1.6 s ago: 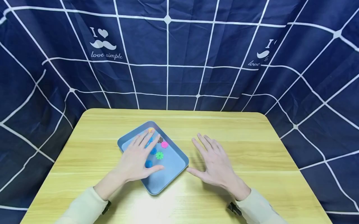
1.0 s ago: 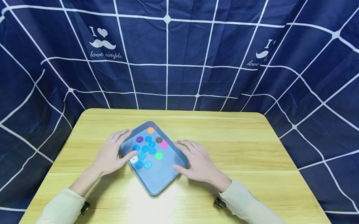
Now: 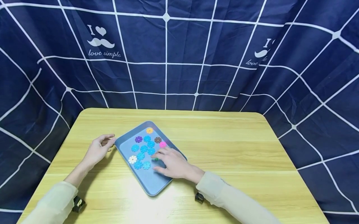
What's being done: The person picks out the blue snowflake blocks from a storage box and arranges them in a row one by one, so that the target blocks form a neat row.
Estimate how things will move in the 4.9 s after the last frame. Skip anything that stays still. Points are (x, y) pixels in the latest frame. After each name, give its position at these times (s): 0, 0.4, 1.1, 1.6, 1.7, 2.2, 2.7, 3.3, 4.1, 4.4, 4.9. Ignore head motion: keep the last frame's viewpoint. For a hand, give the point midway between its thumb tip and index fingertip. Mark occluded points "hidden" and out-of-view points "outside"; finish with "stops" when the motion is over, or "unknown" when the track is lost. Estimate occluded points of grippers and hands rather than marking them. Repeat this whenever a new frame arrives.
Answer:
blue snowflake block: (146, 166) (146, 166) (146, 166) (146, 164) (146, 165) (144, 169) (149, 166) (160, 160) (175, 145) (180, 141) (185, 139)
right hand: (156, 164) (152, 166) (151, 166) (150, 166) (151, 166) (150, 169) (155, 167) (167, 160) (183, 146) (188, 141) (192, 140)

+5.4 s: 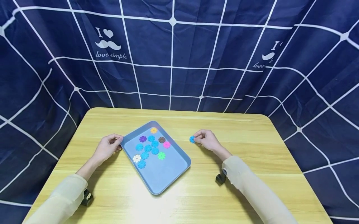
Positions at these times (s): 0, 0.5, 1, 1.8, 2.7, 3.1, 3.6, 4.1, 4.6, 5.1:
right hand: (200, 139) (202, 138) (203, 138) (185, 143) (162, 150) (160, 150) (158, 152) (156, 153) (156, 155) (159, 151)

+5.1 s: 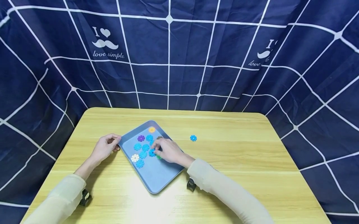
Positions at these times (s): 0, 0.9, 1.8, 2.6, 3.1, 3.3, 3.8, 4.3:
blue snowflake block: (152, 152) (160, 151) (177, 147) (191, 142) (198, 138) (201, 138) stops
right hand: (157, 151) (166, 150) (184, 147) (198, 141) (207, 138) stops

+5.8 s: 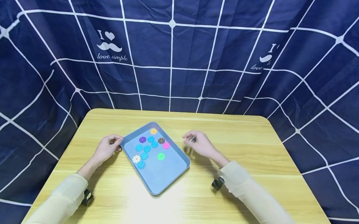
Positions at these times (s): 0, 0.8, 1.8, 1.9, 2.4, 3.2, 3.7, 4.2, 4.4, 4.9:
blue snowflake block: (141, 165) (141, 165) (141, 165) (141, 165) (141, 166) (143, 168) (147, 167) (153, 165) (156, 164) (166, 159)
right hand: (188, 141) (162, 153) (148, 166) (147, 167) (145, 168) (148, 168) (153, 166) (159, 164) (163, 163) (173, 159)

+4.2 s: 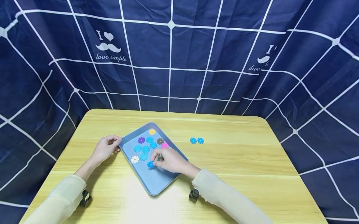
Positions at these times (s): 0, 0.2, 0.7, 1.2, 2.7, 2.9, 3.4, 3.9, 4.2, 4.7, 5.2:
blue snowflake block: (151, 165) (154, 164) (164, 159) (175, 153) (206, 142) (207, 142) (208, 142) (208, 142) (208, 142) (208, 142) hidden
right hand: (157, 164) (161, 163) (171, 159) (183, 153) (214, 142) (215, 142) (216, 142) (216, 142) (216, 141) (216, 141) (208, 139)

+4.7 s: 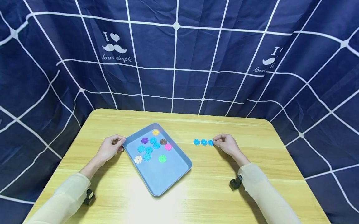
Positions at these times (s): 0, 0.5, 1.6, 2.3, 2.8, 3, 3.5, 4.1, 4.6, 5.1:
right hand: (219, 142) (211, 139) (169, 148) (155, 155) (152, 156) (151, 157) (149, 159) (150, 161) (154, 159) (158, 159)

